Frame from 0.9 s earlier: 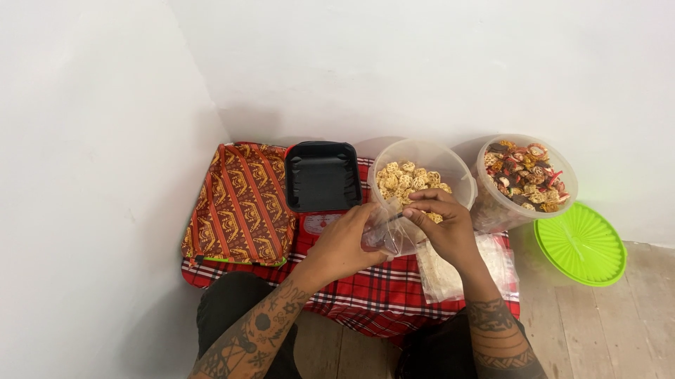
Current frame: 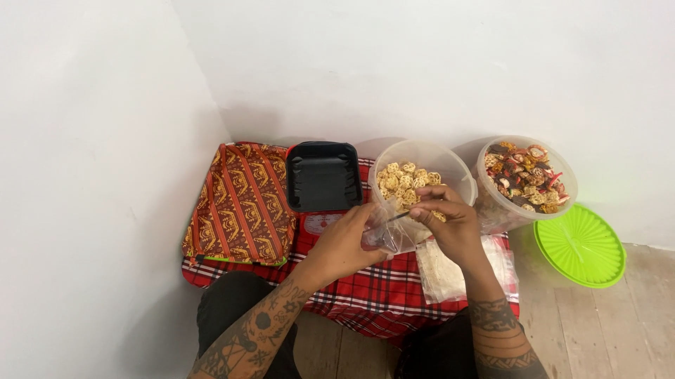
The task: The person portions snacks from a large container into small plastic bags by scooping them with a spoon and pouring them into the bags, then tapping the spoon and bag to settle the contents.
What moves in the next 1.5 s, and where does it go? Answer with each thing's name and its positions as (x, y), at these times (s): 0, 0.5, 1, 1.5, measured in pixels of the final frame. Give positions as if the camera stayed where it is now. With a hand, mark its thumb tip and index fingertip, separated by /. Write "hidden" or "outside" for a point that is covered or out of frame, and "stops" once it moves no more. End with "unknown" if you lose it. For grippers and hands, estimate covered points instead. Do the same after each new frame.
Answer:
right hand: (408, 215)/(408, 208) (407, 218)/(408, 210) (401, 226)/(399, 219) (399, 231)/(397, 224)

